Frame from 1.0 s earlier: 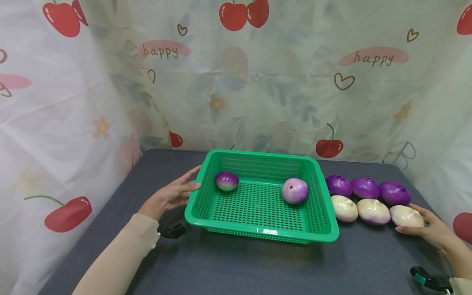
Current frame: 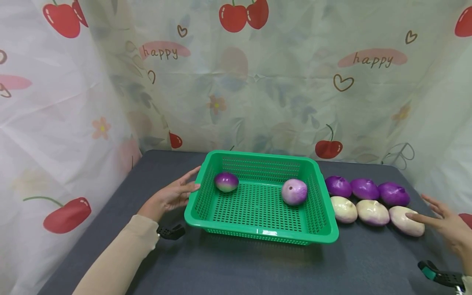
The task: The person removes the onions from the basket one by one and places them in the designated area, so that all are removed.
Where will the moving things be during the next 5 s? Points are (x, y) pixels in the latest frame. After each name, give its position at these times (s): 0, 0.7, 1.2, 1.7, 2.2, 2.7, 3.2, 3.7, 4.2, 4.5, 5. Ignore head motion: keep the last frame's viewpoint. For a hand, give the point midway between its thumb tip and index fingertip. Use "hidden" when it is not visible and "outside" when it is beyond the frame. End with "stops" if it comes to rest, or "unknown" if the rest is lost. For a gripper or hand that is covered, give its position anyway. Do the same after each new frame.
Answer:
purple onion with lilac underside: (294, 193) (294, 193) (294, 193) (294, 193) (282, 198) (279, 198) (278, 173) (305, 156) (338, 161) (354, 172) (369, 189)

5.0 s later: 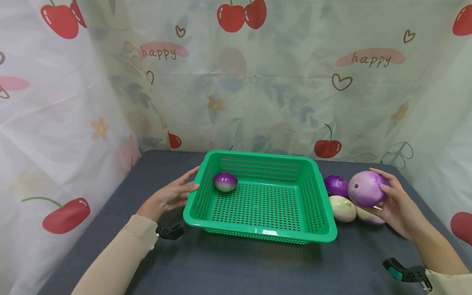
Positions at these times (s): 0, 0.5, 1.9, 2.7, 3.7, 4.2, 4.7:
purple onion with lilac underside: (367, 188) (369, 213) (351, 236) stops
right hand: (370, 176) (365, 203) (341, 232) (341, 231) (338, 166) (280, 152) (238, 161)

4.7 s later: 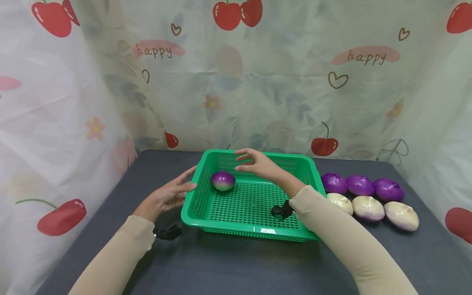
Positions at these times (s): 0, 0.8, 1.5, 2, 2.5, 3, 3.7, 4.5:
half purple, half cream onion: (223, 181) (223, 183) (229, 177) (249, 157) (287, 150) (349, 154) (391, 192) (384, 228)
right hand: (235, 160) (218, 177) (225, 173) (246, 154) (287, 148) (344, 153) (387, 189) (381, 224)

